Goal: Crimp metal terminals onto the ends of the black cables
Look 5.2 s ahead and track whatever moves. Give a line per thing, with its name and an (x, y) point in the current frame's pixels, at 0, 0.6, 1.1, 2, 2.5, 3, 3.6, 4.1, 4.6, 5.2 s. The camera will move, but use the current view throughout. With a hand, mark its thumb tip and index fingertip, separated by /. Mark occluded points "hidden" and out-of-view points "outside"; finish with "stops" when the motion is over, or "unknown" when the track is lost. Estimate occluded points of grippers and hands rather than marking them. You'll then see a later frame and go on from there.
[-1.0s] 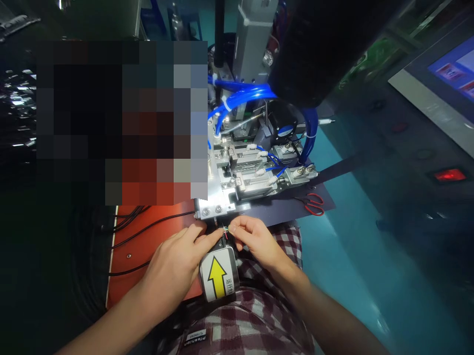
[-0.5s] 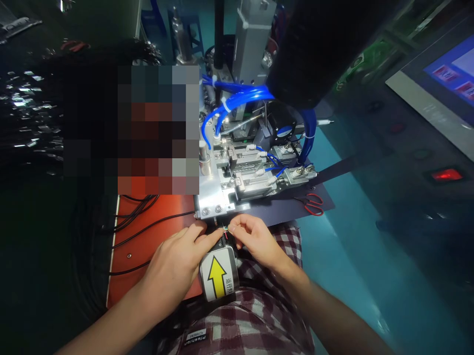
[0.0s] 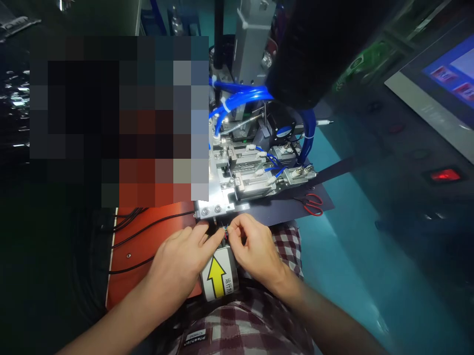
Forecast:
left hand: (201, 244)/(220, 229) (200, 243)/(220, 231) (198, 242)/(217, 236) (198, 243)/(218, 236) (197, 243)/(217, 236) (197, 243)/(216, 234) (200, 243)/(215, 235) (193, 262)/(214, 234) (200, 249)/(215, 235) (204, 249)/(220, 233)
right hand: (234, 226)/(234, 234) (229, 223)/(232, 231) (221, 223)/(226, 232) (228, 224)/(230, 230) (228, 222)/(228, 233) (232, 226)/(234, 242) (229, 226)/(231, 237) (226, 222)/(229, 235) stops

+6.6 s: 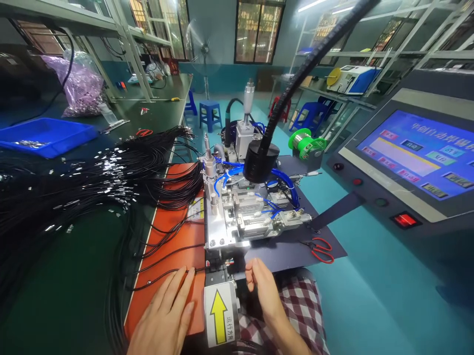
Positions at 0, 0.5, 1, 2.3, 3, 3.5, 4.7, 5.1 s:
black cable with stripped end: (157, 278) (176, 247) stops
black cable with stripped end: hidden (118, 284) (176, 289) (163, 283) stops
left hand: (188, 299)/(192, 267) (132, 329)/(136, 338) (175, 292)/(180, 291) (237, 279)/(238, 279) (234, 272)/(232, 275) (232, 269)/(230, 280) (233, 275)/(231, 282) (234, 276)/(232, 284)
right hand: (253, 257)/(246, 270) (266, 263)/(264, 277) (235, 289)/(235, 274) (237, 280)/(239, 286) (230, 279)/(232, 290) (232, 279)/(231, 285) (238, 274)/(239, 280) (237, 279)/(239, 286)

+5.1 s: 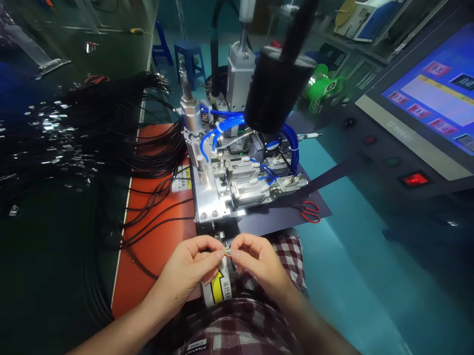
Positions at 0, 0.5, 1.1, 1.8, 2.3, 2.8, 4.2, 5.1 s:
black cable with stripped end: (143, 267) (142, 269) (143, 267) (142, 270) (142, 270) (143, 272) (147, 255) (146, 256)
left hand: (228, 250)/(226, 257) (232, 255)/(227, 263) (228, 250)/(224, 257) (228, 251)/(223, 260) (227, 252)/(223, 261) (227, 254)/(225, 261) (206, 247)/(222, 235) (206, 247)/(223, 236)
right hand: (231, 252)/(234, 259) (231, 251)/(235, 256) (231, 248)/(233, 257) (232, 250)/(233, 260) (232, 247)/(230, 253) (231, 250)/(232, 260) (226, 230)/(229, 238) (225, 230)/(229, 238)

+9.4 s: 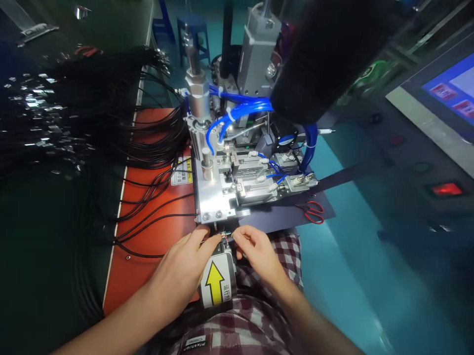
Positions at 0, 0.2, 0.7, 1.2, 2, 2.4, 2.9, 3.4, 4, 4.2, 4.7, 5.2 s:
black cable with stripped end: (141, 255) (141, 255) (140, 255) (138, 255) (137, 254) (138, 255) (141, 254) (142, 255) (142, 255) (144, 254) (137, 254) (146, 237)
left hand: (204, 252)/(222, 236) (202, 252)/(222, 237) (201, 253)/(221, 237) (197, 255)/(215, 237) (188, 257)/(207, 249) (185, 275)/(208, 251) (200, 257)/(222, 240) (210, 250)/(223, 237) (208, 251)/(223, 236) (209, 251)/(224, 236) (182, 262)/(202, 241) (172, 278)/(175, 245)
right hand: (231, 233)/(232, 241) (226, 239)/(229, 247) (229, 232)/(231, 241) (226, 229)/(226, 236) (226, 228)/(229, 236) (226, 228)/(228, 237) (232, 223)/(228, 236) (227, 228)/(229, 237) (232, 227)/(229, 235) (230, 228)/(229, 236) (226, 232)/(229, 238) (224, 233)/(228, 240)

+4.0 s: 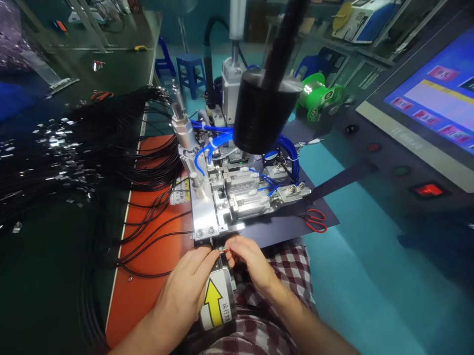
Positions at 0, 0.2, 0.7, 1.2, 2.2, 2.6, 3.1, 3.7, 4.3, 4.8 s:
black cable with stripped end: (145, 275) (147, 275) (141, 274) (150, 257) (158, 237) stops
black cable with stripped end: hidden hidden hidden hidden (78, 314) (96, 344) (115, 305) (130, 293) stops
left hand: (207, 268)/(221, 252) (207, 268)/(222, 253) (182, 281)/(200, 258) (174, 298)/(175, 263) outside (74, 335)/(85, 342) (198, 308)/(212, 288) (220, 278)/(225, 274) (221, 268)/(217, 275) (218, 279)/(218, 281)
right hand: (229, 243)/(227, 251) (227, 244)/(227, 251) (223, 248)/(227, 254) (221, 249)/(226, 257) (248, 259)/(252, 271) (250, 262)/(252, 271) (221, 300)/(222, 277) (227, 271)/(229, 269) (219, 277)/(222, 287) (229, 269)/(233, 278)

